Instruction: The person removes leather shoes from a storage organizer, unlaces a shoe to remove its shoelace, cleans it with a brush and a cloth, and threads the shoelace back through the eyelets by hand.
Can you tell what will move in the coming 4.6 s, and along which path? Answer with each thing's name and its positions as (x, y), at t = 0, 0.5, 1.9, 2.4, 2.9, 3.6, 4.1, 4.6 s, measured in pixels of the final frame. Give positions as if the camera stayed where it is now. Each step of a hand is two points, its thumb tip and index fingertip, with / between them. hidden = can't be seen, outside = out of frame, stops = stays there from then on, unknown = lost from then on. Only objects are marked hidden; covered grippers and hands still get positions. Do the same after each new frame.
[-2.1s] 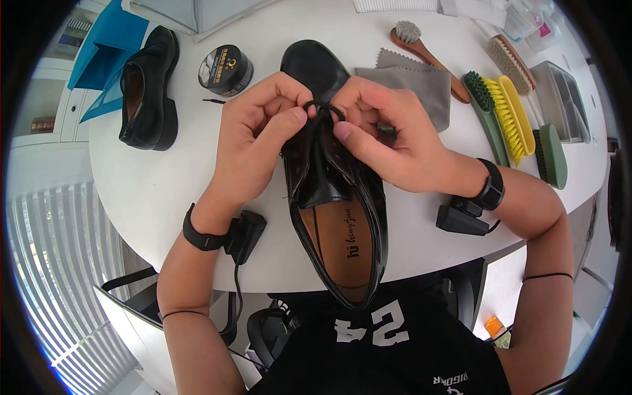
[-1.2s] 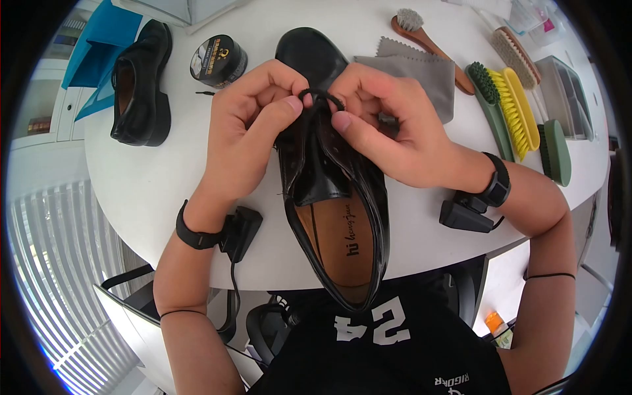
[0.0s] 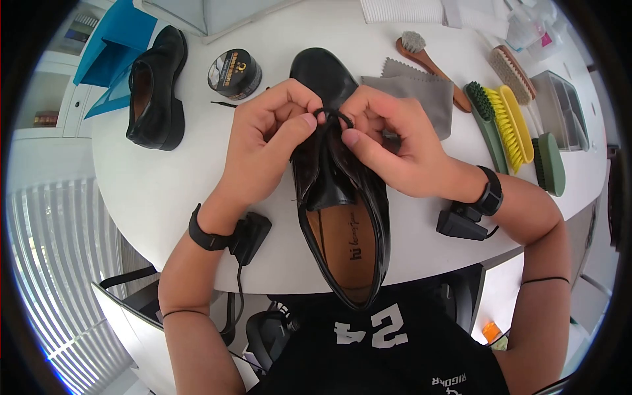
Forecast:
black shoelace: (331, 113) (334, 115) (333, 114) (315, 128) (325, 125) (284, 139) (278, 140) (278, 140)
left hand: (309, 116)/(315, 121) (310, 118)/(315, 122) (318, 119)/(314, 119) (330, 129)/(311, 142) (318, 107)/(283, 145) (329, 128)/(266, 151) (324, 122)/(265, 148) (323, 125)/(270, 151)
right hand: (347, 140)/(349, 134) (356, 133)/(356, 133) (348, 127)/(349, 124) (341, 185)/(368, 141) (355, 172)/(376, 156) (353, 176)/(373, 157) (351, 177)/(371, 159) (349, 178)/(371, 162)

